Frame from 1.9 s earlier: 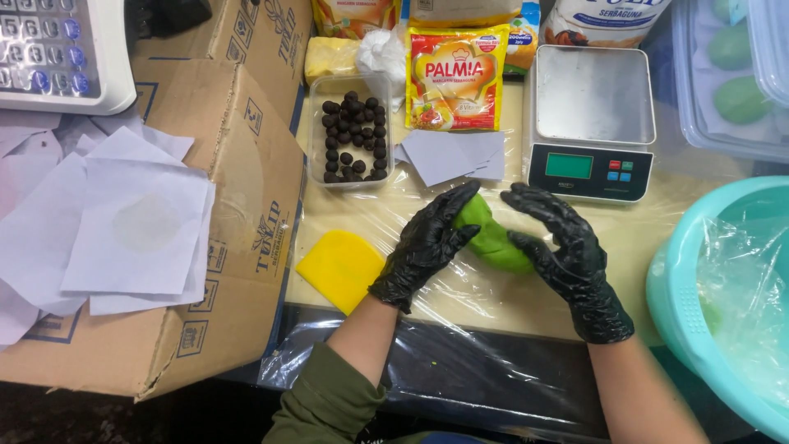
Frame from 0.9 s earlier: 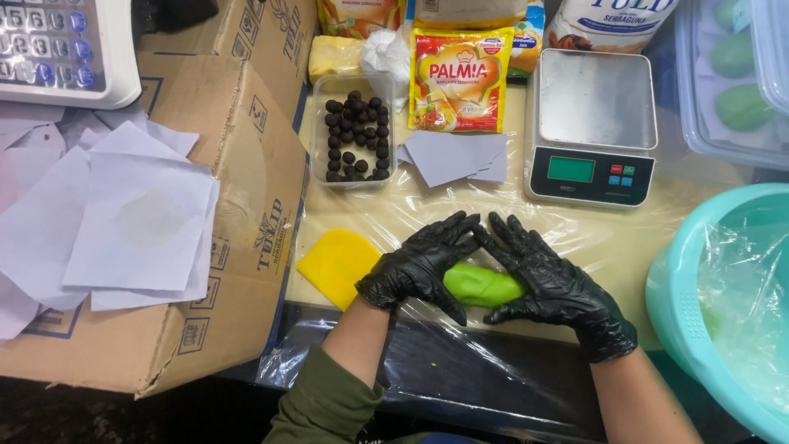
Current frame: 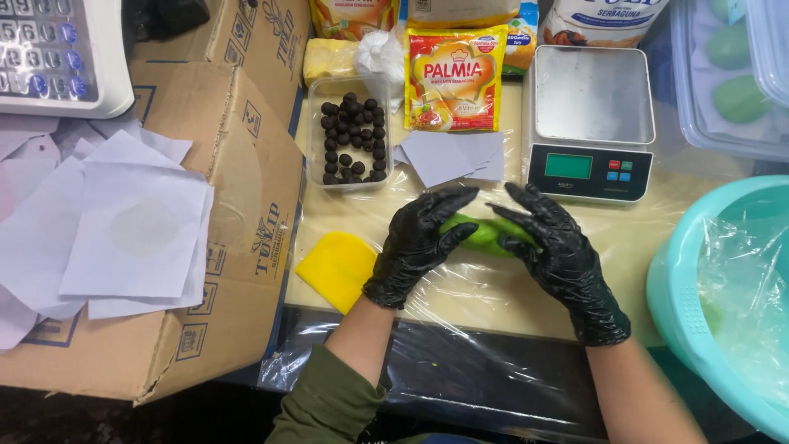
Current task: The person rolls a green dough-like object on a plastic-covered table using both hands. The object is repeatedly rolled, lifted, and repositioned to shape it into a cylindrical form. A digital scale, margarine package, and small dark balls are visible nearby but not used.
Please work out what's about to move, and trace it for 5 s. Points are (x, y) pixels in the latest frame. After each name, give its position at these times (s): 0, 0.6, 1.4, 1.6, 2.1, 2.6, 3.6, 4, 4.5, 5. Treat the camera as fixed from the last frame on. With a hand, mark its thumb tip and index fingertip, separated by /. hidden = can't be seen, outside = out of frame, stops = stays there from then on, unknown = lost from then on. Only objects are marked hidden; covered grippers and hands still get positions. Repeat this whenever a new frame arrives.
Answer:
green dough: (487, 234) (487, 265) (479, 242) (486, 243) (486, 229) (491, 258) (489, 298) (496, 335) (475, 258) (475, 254)
small white paper square: (441, 157) (441, 157) (441, 157) (441, 157) (441, 157) (441, 157) (441, 157) (441, 157) (441, 157) (449, 138)
left hand: (480, 228)/(480, 194) (475, 272)/(469, 255) (459, 272)/(469, 216) (476, 254)/(484, 223) (468, 214)/(465, 175) (478, 277)/(484, 250) (478, 329)/(489, 265) (465, 325)/(498, 315) (465, 198)/(472, 167) (426, 129)/(423, 124)
right hand: (498, 241)/(493, 208) (494, 294)/(488, 265) (491, 266)/(489, 220) (497, 257)/(499, 225) (512, 215)/(511, 203) (493, 277)/(491, 245) (485, 318)/(473, 262) (511, 316)/(493, 306) (493, 292)/(489, 247) (491, 279)/(493, 243)

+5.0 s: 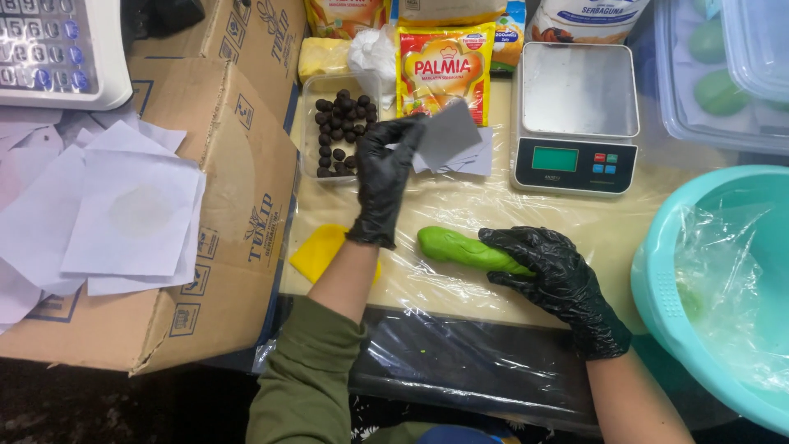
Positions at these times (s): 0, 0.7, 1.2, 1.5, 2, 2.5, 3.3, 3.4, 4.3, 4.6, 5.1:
green dough: (475, 252) (472, 252) (491, 264) (486, 283) (484, 277) (487, 262) (487, 251) (483, 263) (481, 256) (483, 284) (493, 246)
small white paper square: (446, 133) (379, 111) stops
left hand: (427, 128)/(424, 124) (377, 129)/(349, 97) (481, 252)/(483, 233) (473, 314)/(481, 259) (483, 301)/(478, 243) (488, 284)/(483, 230) (484, 250)/(485, 202) (474, 285)/(484, 234) (474, 280)/(483, 229) (463, 329)/(473, 278) (451, 241)/(436, 184)
right hand: (490, 276)/(492, 240) (488, 279)/(490, 241) (498, 243)/(491, 219) (497, 305)/(485, 260) (491, 299)/(484, 248) (491, 280)/(489, 232) (488, 247)/(485, 203) (492, 282)/(484, 234) (489, 274)/(482, 226) (502, 326)/(484, 277) (536, 244)/(543, 207)

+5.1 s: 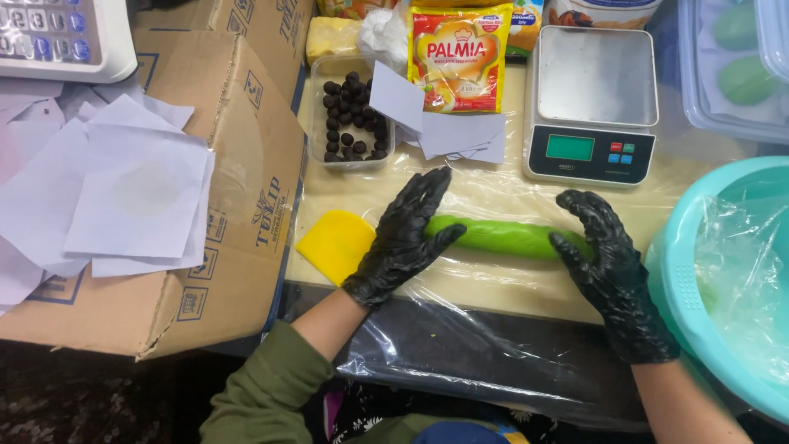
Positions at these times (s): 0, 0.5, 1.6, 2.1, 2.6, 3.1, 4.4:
green dough: (508, 238) (514, 240) (476, 272) (469, 254) (482, 245) (503, 276) (514, 228)
left hand: (466, 232)/(452, 174) (519, 257)/(504, 185) (437, 200)/(440, 169) (438, 200)/(437, 173) (424, 197)/(439, 176) (431, 194)/(446, 175) (444, 190)/(456, 173)
right hand: (551, 236)/(560, 199) (501, 273)/(519, 199) (458, 288)/(462, 238) (461, 243)/(453, 222) (462, 246)/(470, 201) (466, 312)/(463, 281) (451, 221)/(466, 165)

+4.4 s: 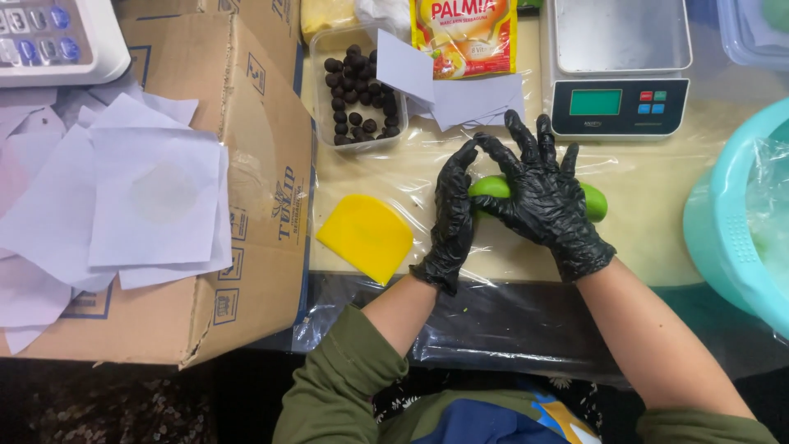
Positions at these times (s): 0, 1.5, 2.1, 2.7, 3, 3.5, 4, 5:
green dough: (538, 199) (547, 234) (548, 224) (531, 217) (533, 251) (528, 213) (536, 244) (535, 214)
left hand: (459, 166)/(470, 146) (457, 166)/(470, 145) (529, 201)/(529, 166) (454, 158)/(476, 137) (441, 157)/(465, 134) (432, 159)/(460, 135) (422, 161)/(463, 134) (432, 156)/(475, 135)
right hand: (470, 198)/(480, 137) (484, 245)/(480, 198) (548, 233)/(548, 194) (464, 213)/(464, 178) (478, 282)/(462, 243) (464, 195)/(464, 161) (477, 276)/(467, 235) (479, 214)/(477, 171)

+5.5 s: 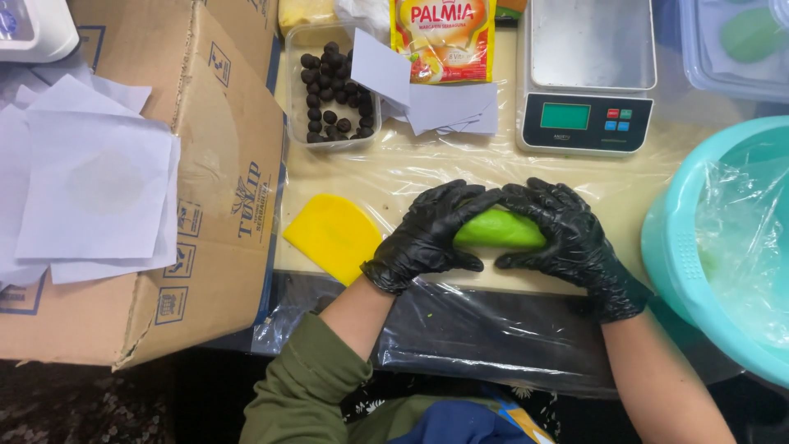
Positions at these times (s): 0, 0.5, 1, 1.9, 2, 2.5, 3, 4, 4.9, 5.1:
green dough: (499, 229) (500, 253) (494, 238) (498, 211) (496, 197) (492, 225) (494, 226) (483, 235) (487, 216) (493, 210)
left hand: (483, 276)/(496, 198) (491, 279)/(498, 232) (453, 284)/(482, 252) (467, 232)/(494, 197) (471, 206)/(500, 176) (466, 280)/(486, 238) (478, 246)/(489, 221) (470, 273)/(490, 236) (468, 235)/(487, 193) (467, 238)/(470, 162)
right hand: (501, 265)/(504, 196) (518, 280)/(517, 241) (518, 289)/(502, 245) (509, 230)/(506, 186) (514, 209)/(511, 175) (514, 290)/(507, 252) (498, 254)/(498, 222) (501, 282)/(493, 238) (502, 231)/(495, 190) (513, 245)/(523, 171)

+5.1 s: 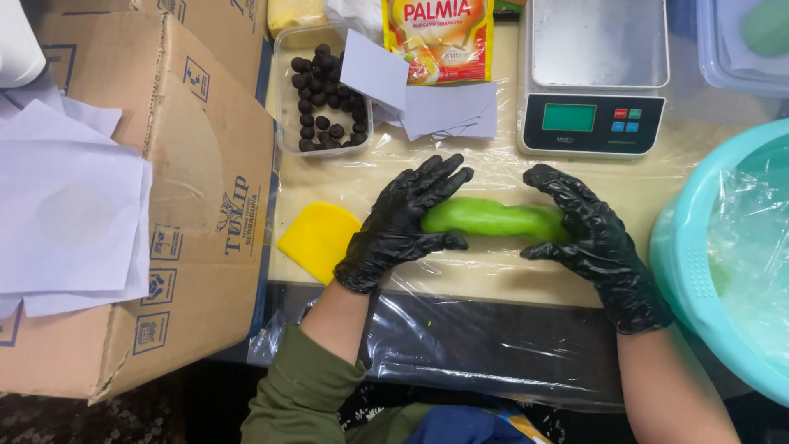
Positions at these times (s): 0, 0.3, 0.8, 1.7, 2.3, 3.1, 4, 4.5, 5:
green dough: (496, 220) (498, 221) (492, 225) (507, 217) (514, 213) (459, 181) (500, 230) (522, 245) (480, 297)
left hand: (468, 250)/(471, 171) (463, 245)/(476, 196) (463, 193)/(465, 157) (480, 251)/(492, 180) (522, 250)/(506, 172) (439, 181)/(439, 159) (505, 254)/(506, 208) (515, 220)/(528, 189) (515, 357)/(516, 301)
right hand: (517, 255)/(527, 179) (521, 243)/(530, 201) (518, 220)/(513, 190) (516, 255)/(532, 182) (502, 246)/(528, 171) (602, 215)/(619, 163) (499, 240)/(512, 194) (520, 223)/(523, 183) (502, 338)/(500, 293)

